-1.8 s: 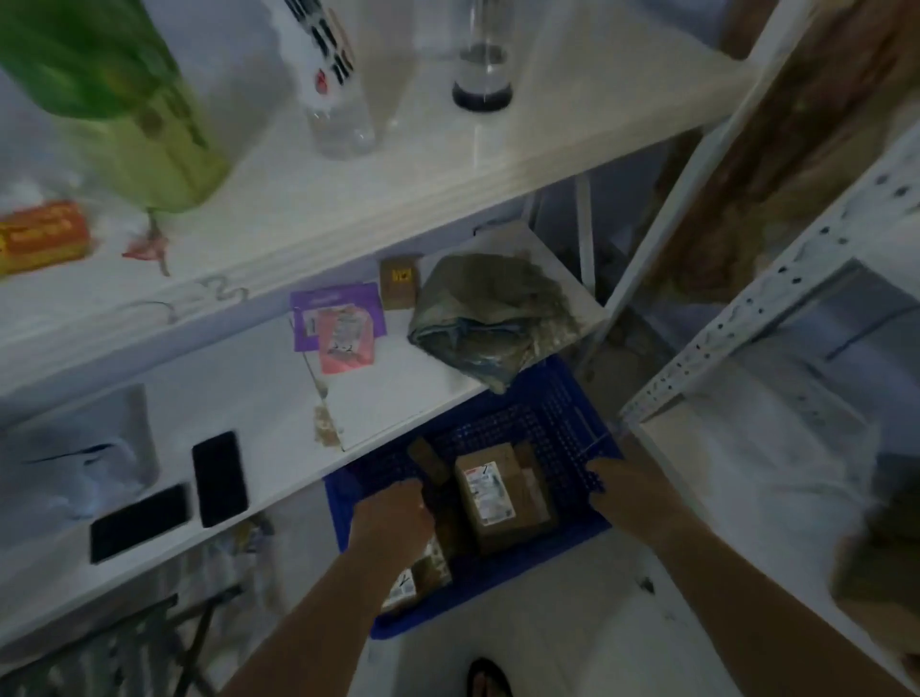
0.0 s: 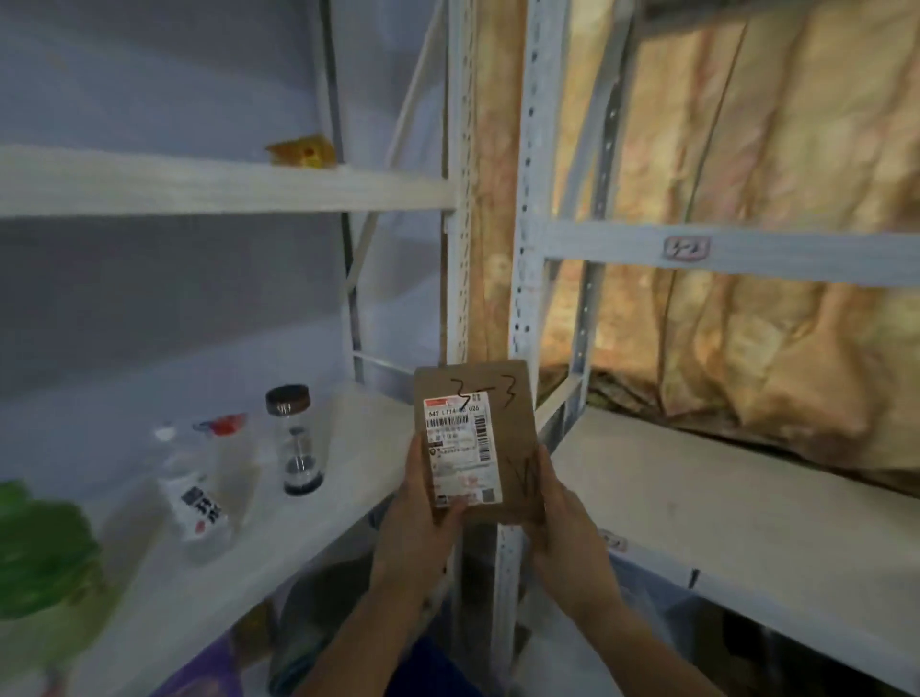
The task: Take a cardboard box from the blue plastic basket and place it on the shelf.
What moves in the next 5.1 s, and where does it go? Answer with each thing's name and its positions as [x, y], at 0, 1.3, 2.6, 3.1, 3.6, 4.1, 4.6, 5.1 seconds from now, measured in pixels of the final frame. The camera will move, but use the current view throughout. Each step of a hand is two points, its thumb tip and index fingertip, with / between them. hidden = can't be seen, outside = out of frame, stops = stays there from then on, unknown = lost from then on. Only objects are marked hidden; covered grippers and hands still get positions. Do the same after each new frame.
brown cardboard box marked 3-3: [477, 441] hidden hidden hidden outside outside outside outside

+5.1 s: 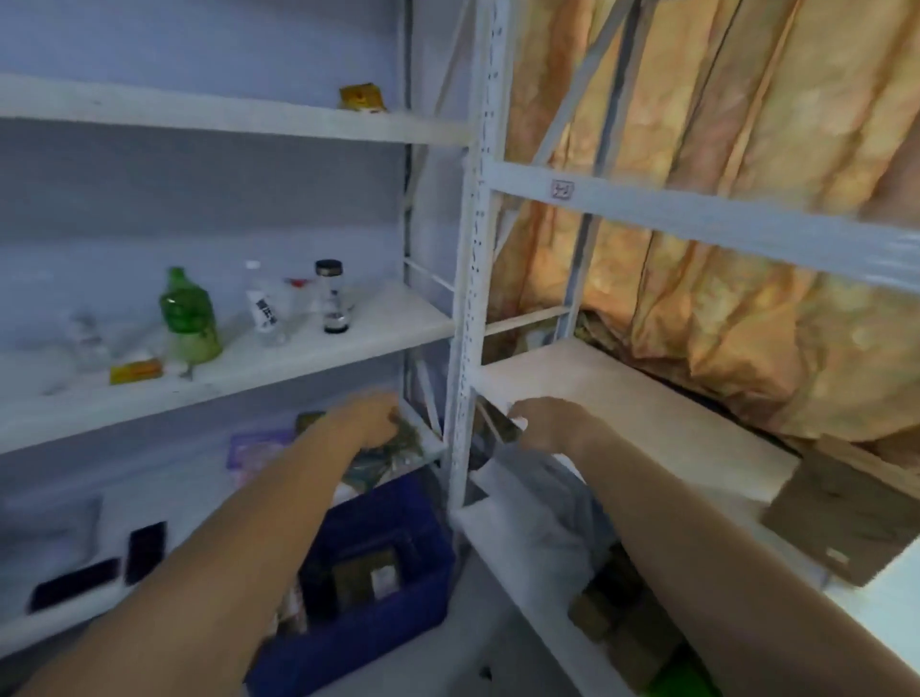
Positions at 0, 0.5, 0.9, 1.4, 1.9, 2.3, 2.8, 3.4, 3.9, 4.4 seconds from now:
small cardboard box marked 4-2: hidden [262, 613] [262, 613] [262, 613] [260, 610] [276, 573] [292, 431] [351, 224] [496, 144] [542, 261]
left hand: [391, 422]/[388, 424] [213, 483]/[219, 473] [246, 548]/[246, 544] [243, 621]/[237, 606] [253, 642]/[242, 623] [260, 600]/[263, 571] [281, 457]/[274, 422] [324, 262]/[322, 207] [458, 166]/[469, 138] [517, 295]/[529, 249]
right hand: [511, 440]/[513, 421] [336, 479]/[338, 476] [351, 538]/[352, 540] [289, 605]/[289, 597] [267, 631]/[270, 611] [283, 597]/[285, 571] [297, 456]/[303, 428] [337, 253]/[350, 224] [498, 215]/[520, 138] [537, 306]/[570, 249]

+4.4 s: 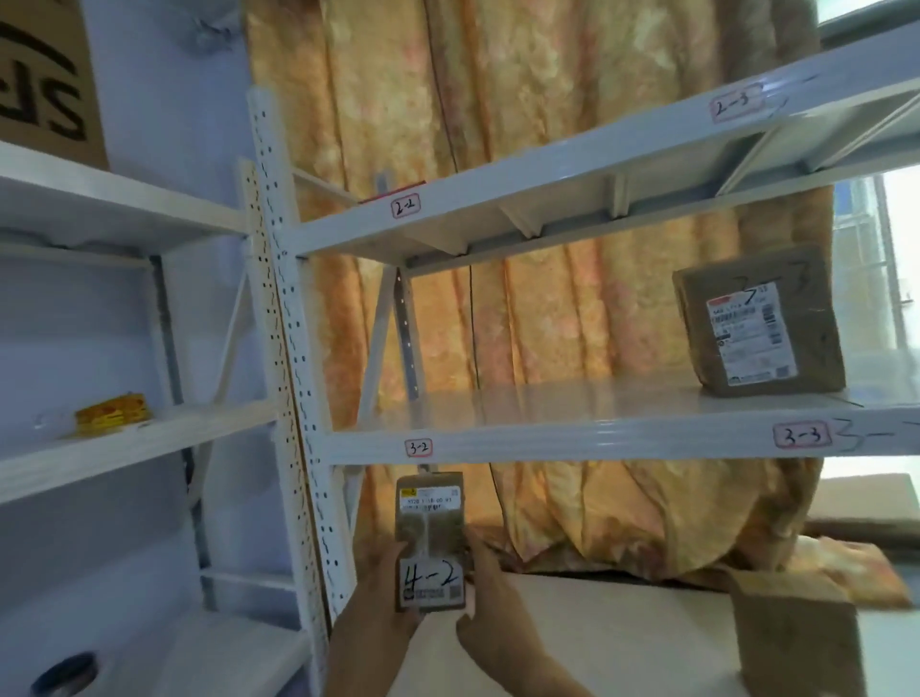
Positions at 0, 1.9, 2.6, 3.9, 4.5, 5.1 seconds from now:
small cardboard box marked 4-2: [430, 540] [490, 614] [494, 623] stops
left hand: [419, 601]/[411, 535] [469, 685]/[472, 626] outside outside unknown
right hand: [458, 610]/[461, 518] outside/[514, 621] outside outside outside outside

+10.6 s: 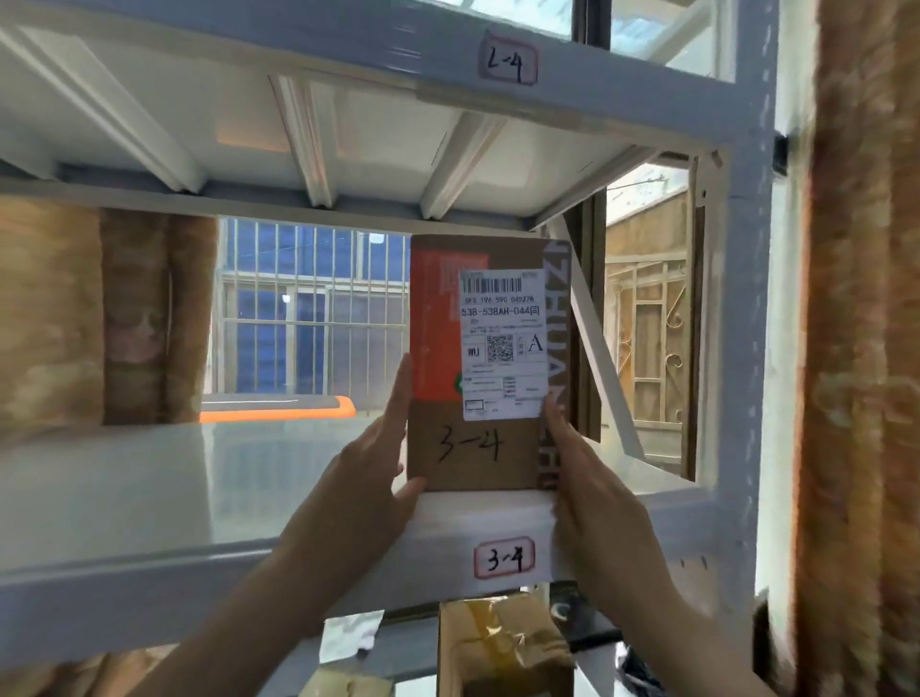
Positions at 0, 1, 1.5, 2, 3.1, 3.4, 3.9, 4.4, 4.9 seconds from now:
orange and brown cardboard box marked 3-4: [486, 362] [330, 410] hidden hidden hidden hidden hidden hidden hidden
left hand: [435, 474]/[410, 349] outside unknown
right hand: [542, 476]/[546, 392] outside unknown

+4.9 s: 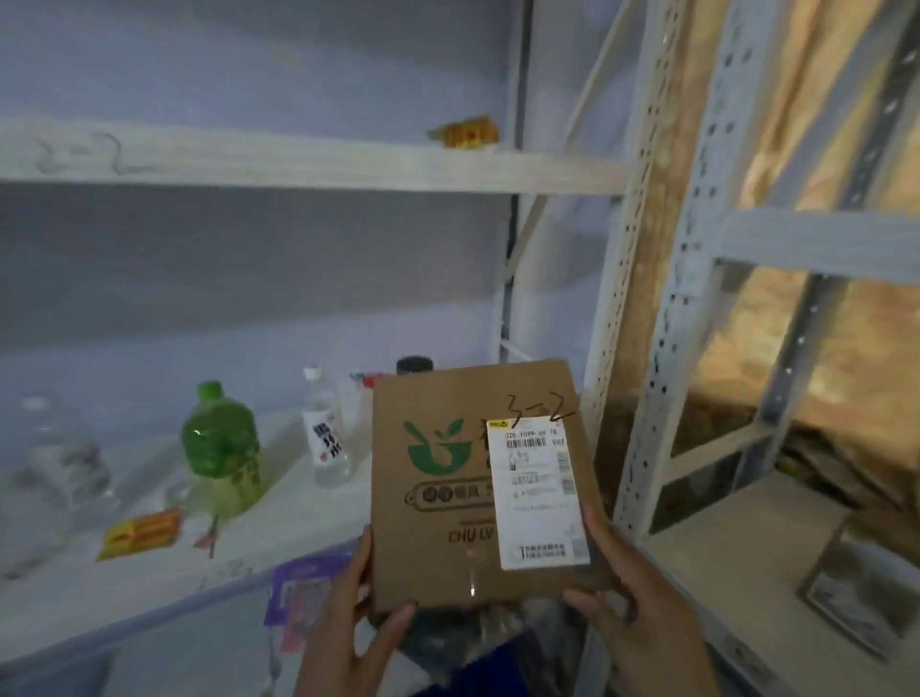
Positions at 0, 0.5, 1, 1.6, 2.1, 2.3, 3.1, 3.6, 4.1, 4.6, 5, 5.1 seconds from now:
cardboard box with green logo marked 3-2: [486, 486] [476, 131] outside hidden outside outside outside outside outside hidden hidden hidden
left hand: [423, 608]/[378, 522] [318, 351]/[261, 242] [350, 107]/outside outside outside outside [827, 197]/[878, 158] [770, 266]/[812, 226] [604, 443]/[610, 420] outside outside outside
right hand: [554, 590]/[599, 500] [605, 321]/[787, 126] [714, 227]/outside unknown

